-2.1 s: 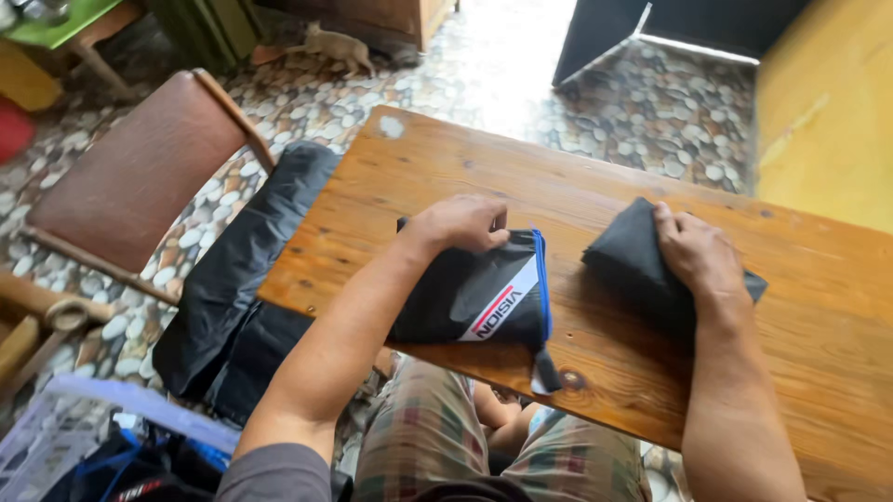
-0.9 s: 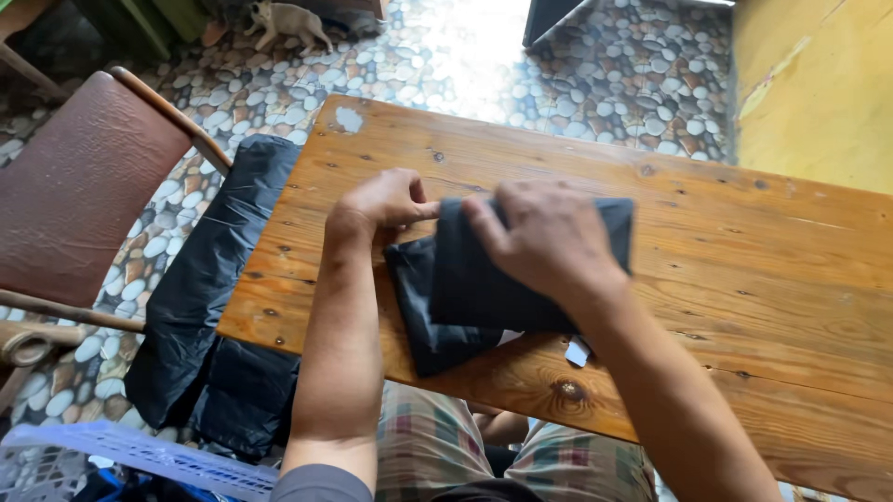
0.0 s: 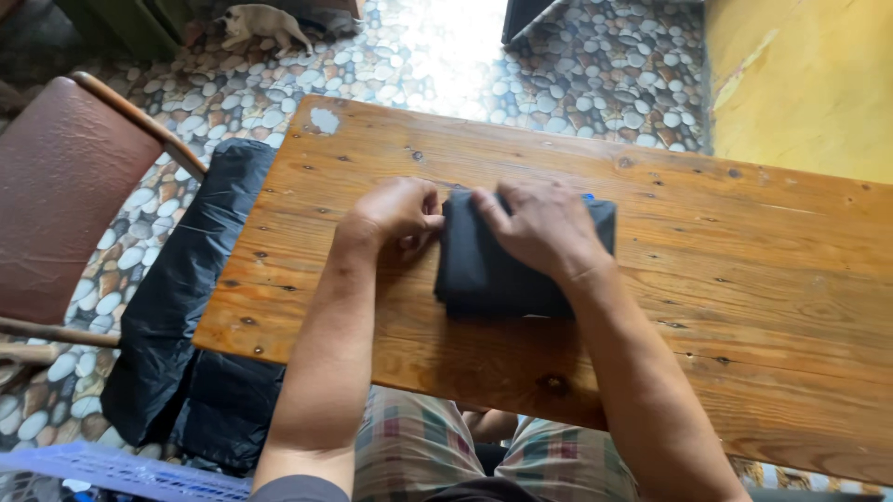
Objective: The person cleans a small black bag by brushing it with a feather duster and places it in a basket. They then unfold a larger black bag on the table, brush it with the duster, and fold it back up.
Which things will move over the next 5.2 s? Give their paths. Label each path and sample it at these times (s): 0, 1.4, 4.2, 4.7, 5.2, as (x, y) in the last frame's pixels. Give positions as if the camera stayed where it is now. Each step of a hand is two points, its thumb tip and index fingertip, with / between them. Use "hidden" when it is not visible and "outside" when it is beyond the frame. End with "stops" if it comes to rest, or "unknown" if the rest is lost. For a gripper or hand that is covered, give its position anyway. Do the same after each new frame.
black pouch with white VISION stripe: (505, 310) (513, 309) outside outside outside
folded black fabric bag: (519, 258) (516, 255) hidden hidden (608, 218)
dark pouch with blue zipper and black label: hidden hidden hidden outside (235, 391)
left hand: (450, 239)/(430, 234) (447, 210)/(439, 208) outside outside (128, 362)/(148, 328)

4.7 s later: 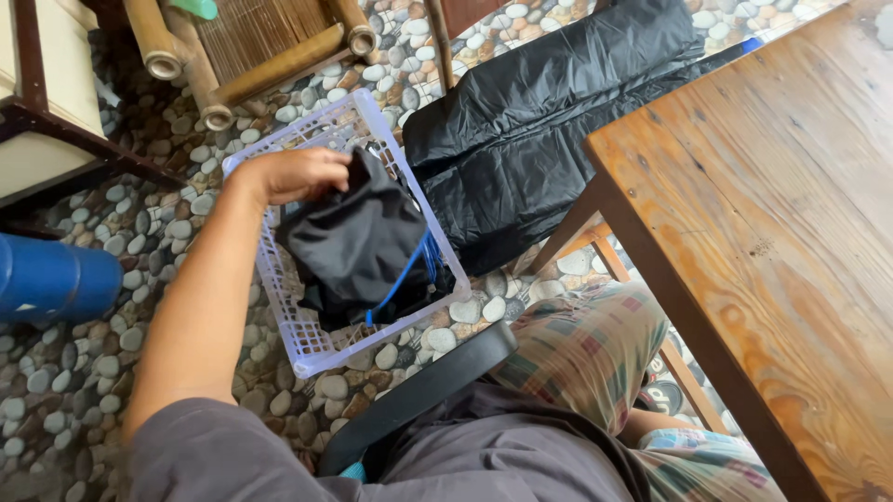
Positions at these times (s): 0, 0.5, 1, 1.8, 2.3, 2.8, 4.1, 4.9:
black pouch with white VISION stripe: (350, 214) (385, 207) (385, 207) (385, 207) (385, 207) (385, 207) hidden hidden
dark pouch with blue zipper and black label: (356, 244) (700, 212) outside outside outside outside outside hidden
left hand: (347, 191)/(374, 182) (624, 107)/(656, 93) outside outside outside (844, 252)/outside outside outside

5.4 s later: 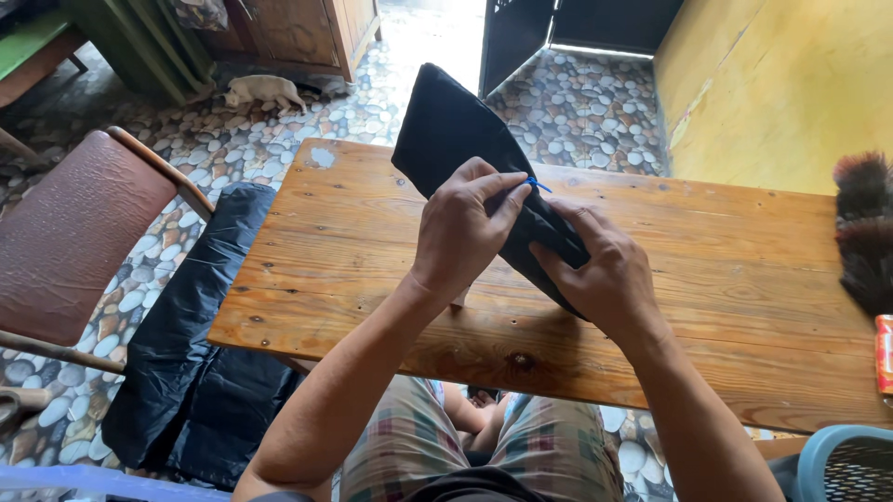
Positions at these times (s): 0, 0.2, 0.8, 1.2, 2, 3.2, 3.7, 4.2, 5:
folded black fabric bag: (547, 251) (548, 253) (539, 264) (536, 266) hidden hidden hidden hidden hidden
dark pouch with blue zipper and black label: (458, 139) (456, 140) (502, 134) (542, 143) (551, 230) (549, 223) (547, 222) (553, 226) (497, 163)
left hand: (527, 188)/(526, 173) (527, 190)/(527, 175) (510, 211)/(467, 163) (523, 236)/(506, 194) (513, 302)/(502, 243) (523, 273)/(509, 248) (526, 277)/(511, 252) (531, 272)/(510, 247) (491, 207)/(483, 201)
right hand: (534, 248)/(547, 196) (531, 246)/(541, 196) (556, 233)/(582, 199) (568, 239)/(593, 215) (565, 300)/(580, 234) (567, 274)/(573, 249) (563, 267)/(575, 242) (562, 268)/(577, 247) (536, 234)/(556, 210)

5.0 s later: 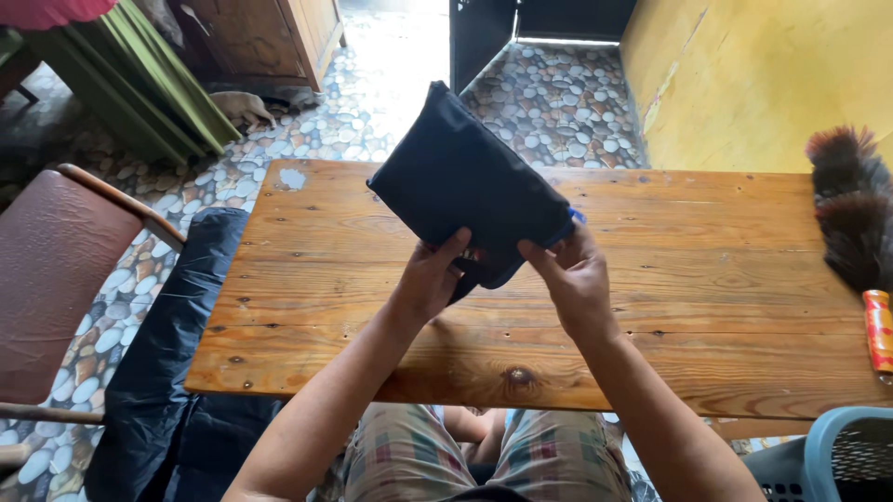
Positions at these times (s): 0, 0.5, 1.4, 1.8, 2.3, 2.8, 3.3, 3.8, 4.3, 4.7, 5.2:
dark pouch with blue zipper and black label: (472, 188) (554, 267) (550, 287) stops
left hand: (471, 222)/(463, 216) (518, 296)/(496, 258) (533, 256)/(537, 237) (529, 248)/(538, 234) (539, 265)/(530, 242) (537, 259)/(528, 250) (540, 263)/(534, 247) (541, 268)/(532, 246) (535, 266)/(529, 252) (538, 263)/(531, 254) (539, 259)/(521, 214)
right hand: (520, 245)/(539, 219) (565, 251)/(566, 214) (563, 260)/(566, 248) (558, 257)/(562, 251) (561, 258)/(565, 249) (556, 263)/(551, 237) (556, 263)/(552, 249) (552, 267)/(551, 237) (552, 266)/(550, 253) (554, 263)/(550, 233) (549, 261)/(543, 246)

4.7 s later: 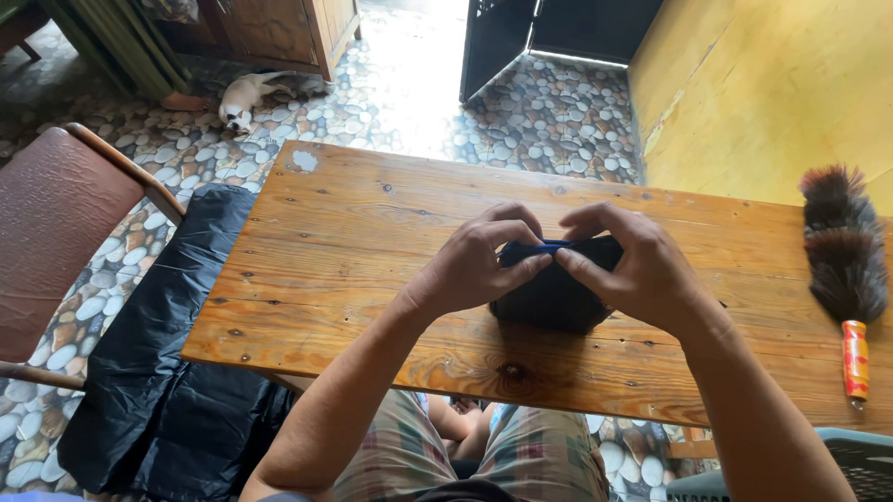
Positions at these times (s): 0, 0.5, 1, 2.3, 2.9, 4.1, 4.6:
left hand: (546, 261)/(540, 252) (548, 258)/(534, 212) (546, 253)/(541, 240) (543, 256)/(539, 235) (533, 268)/(532, 261) (547, 256)/(548, 249) (541, 250)/(539, 230)
right hand: (561, 262)/(560, 234) (557, 260)/(553, 245) (556, 267)/(558, 236) (528, 258)/(538, 249) (506, 271)/(507, 256) (521, 236)/(535, 237) (537, 218)/(552, 230)

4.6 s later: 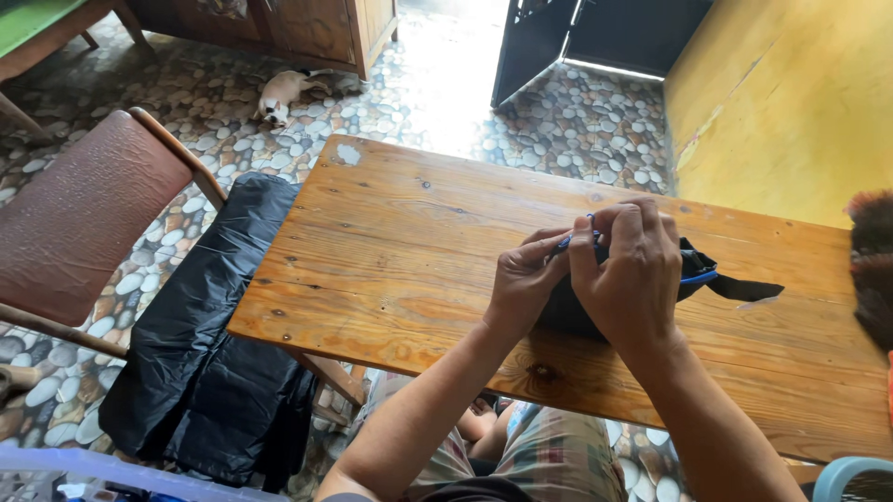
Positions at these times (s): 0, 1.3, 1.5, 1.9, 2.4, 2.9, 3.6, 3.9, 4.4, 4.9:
dark pouch with blue zipper and black label: (600, 286) (578, 286) (578, 287) (562, 284) (567, 291) (571, 293) (569, 297) (570, 294) stops
left hand: (583, 252)/(582, 231) (568, 236)/(568, 231) (566, 233)/(567, 228) (535, 237)/(531, 231) (578, 288)/(573, 256) (579, 282)/(567, 265) (580, 289)/(574, 255) (579, 287)/(572, 261) (565, 289)/(562, 255) (548, 269)/(546, 253)
right hand: (583, 219)/(598, 231) (609, 227)/(623, 233) (613, 224)/(628, 235) (609, 288)/(609, 249) (600, 296)/(594, 266) (603, 297)/(618, 246) (599, 286)/(599, 279) stops

